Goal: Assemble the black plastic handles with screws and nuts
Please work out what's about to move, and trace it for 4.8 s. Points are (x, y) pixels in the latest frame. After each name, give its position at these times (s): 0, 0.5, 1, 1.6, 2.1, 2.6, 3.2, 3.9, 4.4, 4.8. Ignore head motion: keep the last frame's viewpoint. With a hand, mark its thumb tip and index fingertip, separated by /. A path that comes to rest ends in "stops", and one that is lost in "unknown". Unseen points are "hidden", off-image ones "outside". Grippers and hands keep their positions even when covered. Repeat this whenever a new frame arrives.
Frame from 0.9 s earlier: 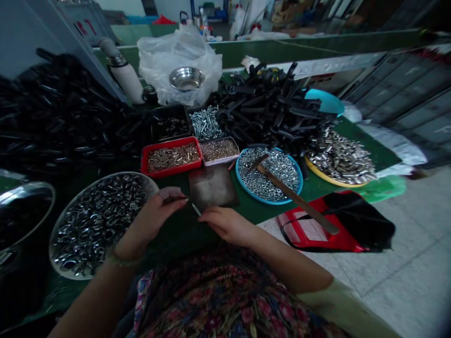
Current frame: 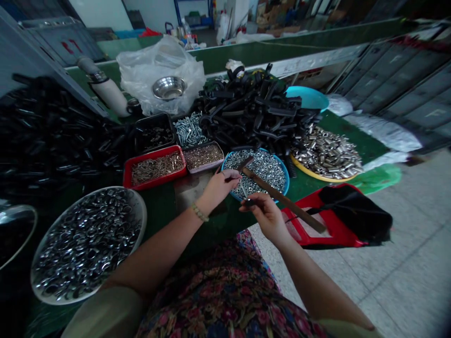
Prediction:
screw with black plastic end piece: (246, 198) (209, 217) (198, 205) (200, 201) (188, 200) (191, 214) (199, 214) (199, 220) (195, 219) (192, 217)
glossy black curved handle: hidden hidden hidden hidden (17, 166) (135, 219) (153, 216) (184, 211) (181, 211) (178, 211)
left hand: (239, 182)/(241, 181) (204, 209)/(207, 200) (175, 203)/(182, 197) (95, 180)/(98, 180) (50, 165)/(28, 153) (144, 203)/(168, 183) (163, 199)/(179, 192) (196, 219)/(194, 200) (193, 219)/(187, 194) (191, 222)/(183, 188)
right hand: (250, 205)/(249, 199) (218, 224)/(207, 220) (198, 211)/(201, 204) (202, 203)/(204, 199) (193, 205)/(194, 200) (204, 223)/(190, 225) (209, 221)/(197, 219) (204, 225)/(197, 221) (195, 222)/(199, 214) (187, 219)/(197, 208)

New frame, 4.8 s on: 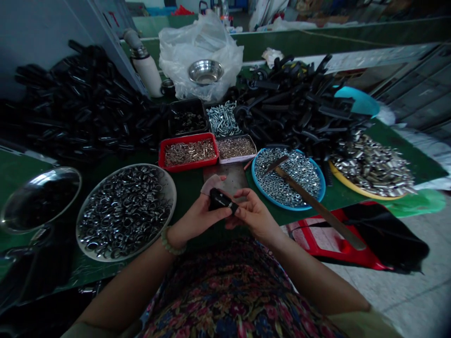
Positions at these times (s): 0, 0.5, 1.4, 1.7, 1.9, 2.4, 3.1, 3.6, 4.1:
hammer with wooden handle: (313, 202) (313, 202) (313, 202) (313, 202) (292, 191) (256, 188) (255, 189) (301, 184) (307, 191)
glossy black curved handle: (219, 199) (220, 186) (222, 189) (223, 190) (224, 191) (223, 191) (223, 190) (220, 170) (219, 170)
left hand: (234, 212)/(224, 177) (228, 202)/(231, 183) (224, 198)/(221, 179) (225, 198)/(220, 178) (225, 199)/(222, 178) (225, 198)/(221, 179) (224, 198)/(221, 181) (215, 162)/(228, 165) (232, 171)/(218, 152)
right hand: (233, 209)/(236, 200) (195, 151)/(195, 152) (229, 178)/(230, 180) (227, 183)/(229, 183) (259, 176)/(262, 169) (246, 185)/(239, 176) (244, 184)/(238, 176) (296, 170)/(297, 164) (376, 152)/(373, 149)

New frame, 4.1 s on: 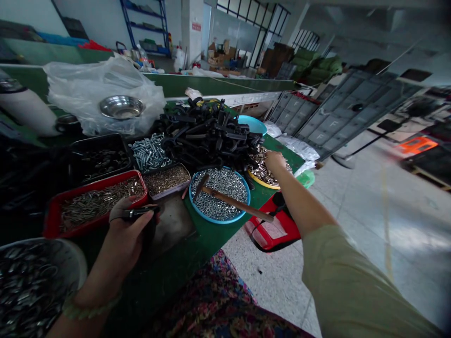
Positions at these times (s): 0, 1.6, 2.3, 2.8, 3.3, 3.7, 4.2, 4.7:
glossy black curved handle: (139, 214) (136, 230) (133, 232) (134, 232) (135, 232) (133, 232) (133, 229) (116, 241)
shiny metal sleeve: hidden hidden hidden (226, 163) (144, 222) (148, 223) (128, 217) (109, 220)
matte black hooked handle: hidden hidden hidden hidden hidden hidden (165, 142) (171, 121)
left hand: (155, 210)/(137, 193) (149, 226)/(140, 209) (145, 229)/(133, 211) unknown
right hand: (268, 159)/(267, 156) (255, 165)/(251, 162) (255, 164)/(253, 161) (230, 163)/(232, 160) (147, 224)/(146, 215) (154, 223)/(147, 222) (167, 144)/(160, 142) (159, 130)/(156, 129)

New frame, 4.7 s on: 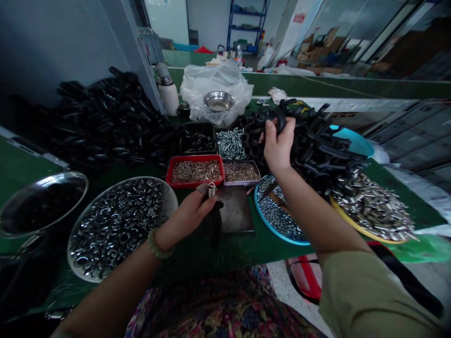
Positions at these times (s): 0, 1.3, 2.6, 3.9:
hammer with wooden handle: (280, 203) (280, 203) (280, 203) (256, 216)
glossy black curved handle: (214, 208) (205, 213) (221, 213) (219, 214)
shiny metal sleeve: (212, 191) (222, 208) (234, 212) (236, 211)
matte black hooked handle: (278, 122) (215, 210) (228, 205) (227, 208)
left hand: (216, 196)/(217, 198) (217, 217)/(222, 202) (221, 197)/(222, 195) (220, 221)/(220, 200)
right hand: (264, 129)/(258, 127) (221, 174)/(219, 180) (240, 207)/(241, 208) (245, 217)/(237, 204)

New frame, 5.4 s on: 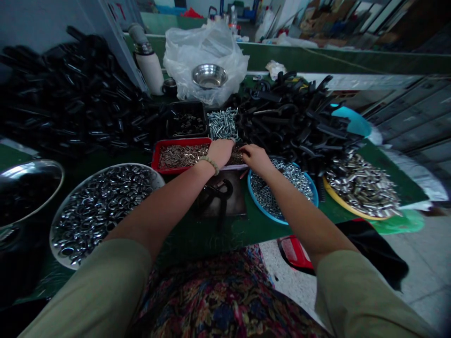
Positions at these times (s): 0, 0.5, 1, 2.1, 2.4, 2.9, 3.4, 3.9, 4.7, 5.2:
hammer with wooden handle: (289, 192) (289, 192) (289, 192) (289, 192) (289, 192) (298, 207) (246, 189) (247, 191) (269, 199) (271, 209)
left hand: (230, 146)/(231, 148) (212, 185)/(216, 185) (215, 193)/(216, 193) (215, 205)/(217, 199) (215, 206)/(217, 201) (214, 206)/(217, 199) (213, 206)/(217, 200) (213, 207)/(216, 198) (229, 153)/(229, 152) (228, 158)/(231, 155)
right hand: (243, 153)/(237, 151) (228, 180)/(226, 179) (228, 177)/(227, 179) (227, 182)/(223, 184) (225, 183)/(221, 184) (280, 194)/(279, 184) (240, 186)/(234, 174) (239, 189)/(233, 178) (262, 193)/(258, 182) (262, 198)/(258, 187)

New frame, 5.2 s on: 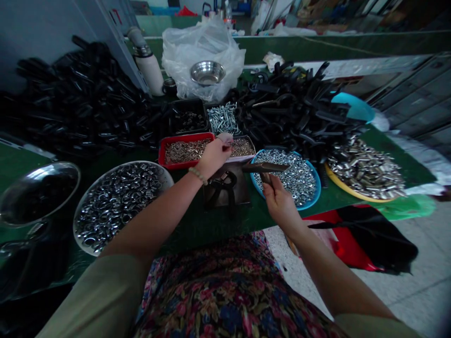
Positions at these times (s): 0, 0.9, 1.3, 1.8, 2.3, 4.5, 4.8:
hammer with wooden handle: (273, 194) (271, 197) (246, 194) (271, 196) (296, 199) stops
glossy black curved handle: (214, 187) (219, 186) (212, 188) (211, 191) (211, 191) outside outside
matte black hooked handle: (230, 192) (232, 191) (230, 192) (219, 196) (224, 193) outside (17, 262)
silver screw: hidden hidden hidden hidden hidden (223, 121) (213, 169)
left hand: (230, 150)/(233, 147) (225, 192)/(228, 187) (211, 210)/(216, 196) (123, 184)/(126, 173) (80, 167)/(69, 176) outside (152, 124)/(154, 124)
right hand: (264, 184)/(260, 175) (258, 189)/(254, 180) (244, 192)/(238, 181) unknown

